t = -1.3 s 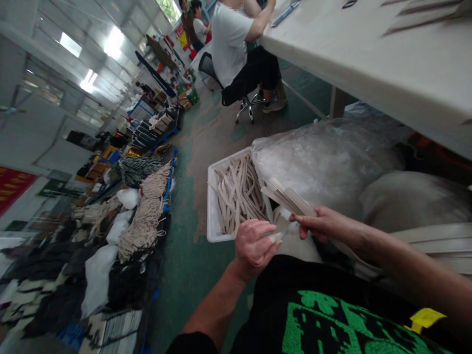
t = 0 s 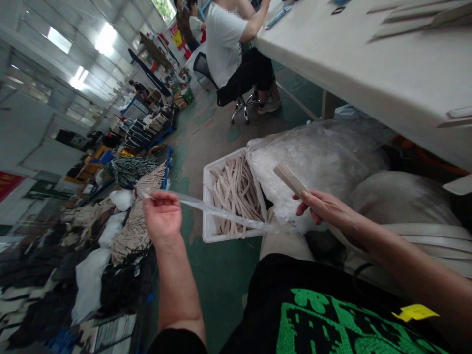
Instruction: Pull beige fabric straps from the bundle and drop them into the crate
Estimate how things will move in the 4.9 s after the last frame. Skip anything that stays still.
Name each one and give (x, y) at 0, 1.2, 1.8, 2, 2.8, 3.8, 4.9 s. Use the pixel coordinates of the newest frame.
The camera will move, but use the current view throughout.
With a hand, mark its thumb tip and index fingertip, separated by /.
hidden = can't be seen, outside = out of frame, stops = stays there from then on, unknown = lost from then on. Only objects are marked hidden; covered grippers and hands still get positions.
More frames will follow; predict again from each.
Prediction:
bundle of beige straps: (296, 187) (281, 208) (280, 207) (280, 208) (284, 205) (290, 209) hidden
beige strap in clear sleeve: (210, 209) (248, 215) (255, 210) (258, 210) (272, 214) (256, 207) (245, 205)
left hand: (147, 191)/(157, 196) (257, 209)/(258, 215) (264, 203)/(268, 208) (263, 203)/(267, 208) (264, 207)/(264, 210) (263, 211)/(267, 213) (263, 216)/(269, 217)
right hand: (297, 193)/(293, 201) (280, 220)/(291, 231) (279, 222)/(290, 230) (279, 222)/(289, 230) (282, 223)/(289, 223) (291, 224)/(301, 230) unknown

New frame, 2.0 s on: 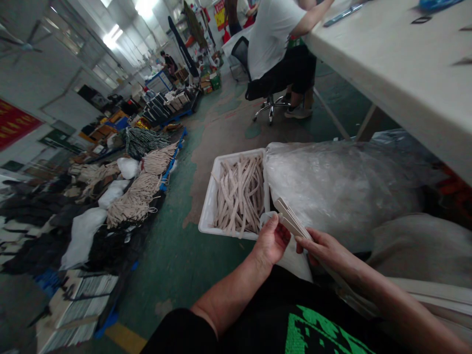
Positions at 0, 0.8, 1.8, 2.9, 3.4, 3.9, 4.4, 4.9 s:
bundle of beige straps: (295, 221) (299, 219) (305, 226) hidden (298, 225) (296, 226) (299, 219) (315, 208)
beige strap in clear sleeve: (268, 216) (284, 225) (269, 214) (258, 208) (271, 221) (274, 223) (282, 225) (291, 234)
left hand: (276, 211)/(279, 218) (279, 216)/(276, 218) (277, 220)/(278, 222) (277, 226)/(279, 228) (274, 220)/(274, 223) (278, 224)/(278, 225) (283, 223)/(281, 225) (290, 229)/(291, 230)
right hand: (291, 236)/(298, 247) (293, 238)/(298, 239) (304, 242)/(312, 250) unknown

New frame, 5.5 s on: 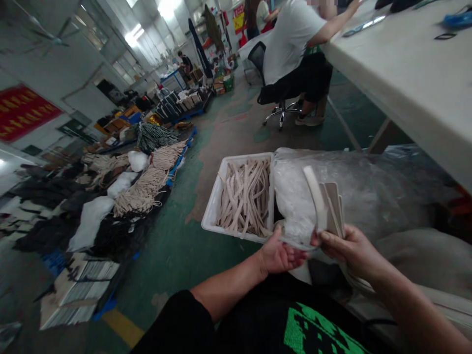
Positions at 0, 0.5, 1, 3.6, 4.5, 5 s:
bundle of beige straps: (334, 212) (317, 215) (328, 214) (351, 201) (328, 211) (318, 212)
beige strap in clear sleeve: (313, 231) (276, 240) (298, 222) hidden hidden hidden
beige strap in clear sleeve: hidden hidden hidden hidden (287, 233) (303, 249)
left hand: (276, 226)/(301, 243) (261, 196)/(260, 193) (291, 201)/(296, 208) (295, 239)/(279, 236) (279, 232)/(277, 237) (304, 256)/(308, 256)
right hand: (317, 233)/(315, 247) (307, 228)/(312, 246) (315, 216)/(314, 228) (337, 208)/(335, 223) (316, 224)/(314, 224) (304, 226)/(293, 229)

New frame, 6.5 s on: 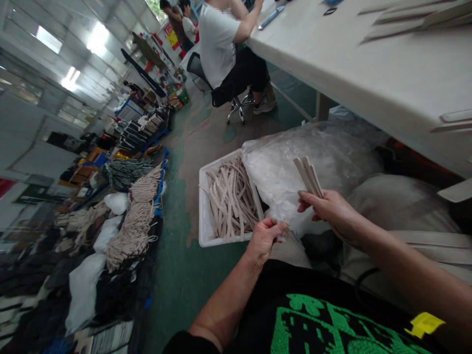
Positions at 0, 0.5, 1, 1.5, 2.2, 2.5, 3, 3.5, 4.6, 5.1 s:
bundle of beige straps: (310, 180) (293, 189) (291, 191) (291, 191) (286, 203) (286, 204) (284, 208) (289, 195) (286, 202) (286, 211)
beige strap in clear sleeve: (289, 226) (296, 232) (299, 238) (298, 241) (293, 236) (296, 234) (296, 238) (259, 208) (266, 212) (265, 221)
left hand: (289, 224)/(282, 228) (294, 231)/(291, 234) (297, 236)/(302, 235) (301, 247)/(302, 242) (297, 231)/(300, 236) (291, 228)/(293, 236) (301, 237)/(301, 246) (253, 211)/(252, 218) (244, 210)/(247, 217) (252, 218)/(254, 221)
right hand: (291, 195)/(296, 205) (286, 207)/(291, 208) (287, 209)/(290, 210) (287, 209)/(290, 210) (284, 223)/(294, 221) (287, 223)/(293, 223) (289, 224)/(293, 226) (284, 206)/(290, 216) (280, 213)/(288, 226) (277, 219)/(295, 226)

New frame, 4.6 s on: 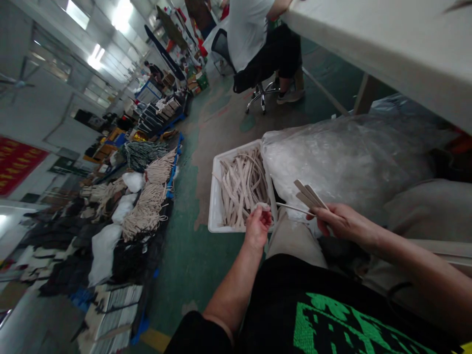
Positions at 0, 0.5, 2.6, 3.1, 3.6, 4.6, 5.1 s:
bundle of beige straps: (312, 199) (310, 208) (308, 211) (304, 211) (299, 208) (319, 215) (311, 214)
beige strap in clear sleeve: (286, 206) (284, 215) (274, 209) (272, 207) (274, 209) (275, 211) (288, 218)
left hand: (262, 202)/(263, 209) (271, 210)/(270, 214) (276, 214)/(283, 216) (276, 211)/(282, 214) (285, 214)/(290, 218) (284, 214)/(284, 218) (301, 225)/(308, 227)
right hand: (306, 208)/(310, 223) (300, 215)/(317, 224) (300, 221)/(319, 235) (297, 221)/(314, 230) (294, 221)/(314, 234) (311, 222)/(328, 231) (300, 221)/(300, 225)

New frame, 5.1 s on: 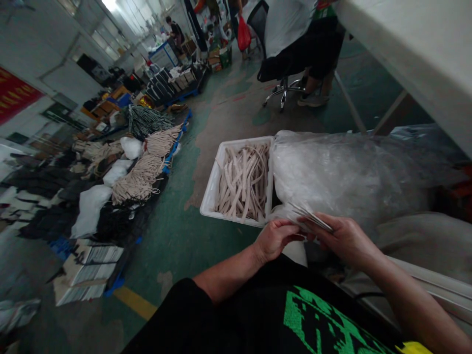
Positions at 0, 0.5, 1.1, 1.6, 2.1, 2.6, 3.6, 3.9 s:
bundle of beige straps: (313, 218) (366, 207) (364, 193) (366, 197) (383, 192) (378, 188) (357, 191) (358, 191)
beige strap in clear sleeve: (289, 217) (289, 217) (291, 265) (297, 276) (320, 229) (258, 216) hidden hidden
left hand: (301, 227)/(305, 230) (215, 188)/(219, 184) (293, 218)/(296, 221) (306, 236)/(310, 236) (322, 237)/(312, 241) (249, 180)/(248, 181) unknown
right hand: (301, 223)/(298, 226) (342, 225)/(332, 232) (339, 197)/(330, 207) (335, 203)/(340, 215) (344, 199)/(354, 214) (347, 194)/(344, 193) (339, 196)/(334, 198) (341, 194)/(334, 199)

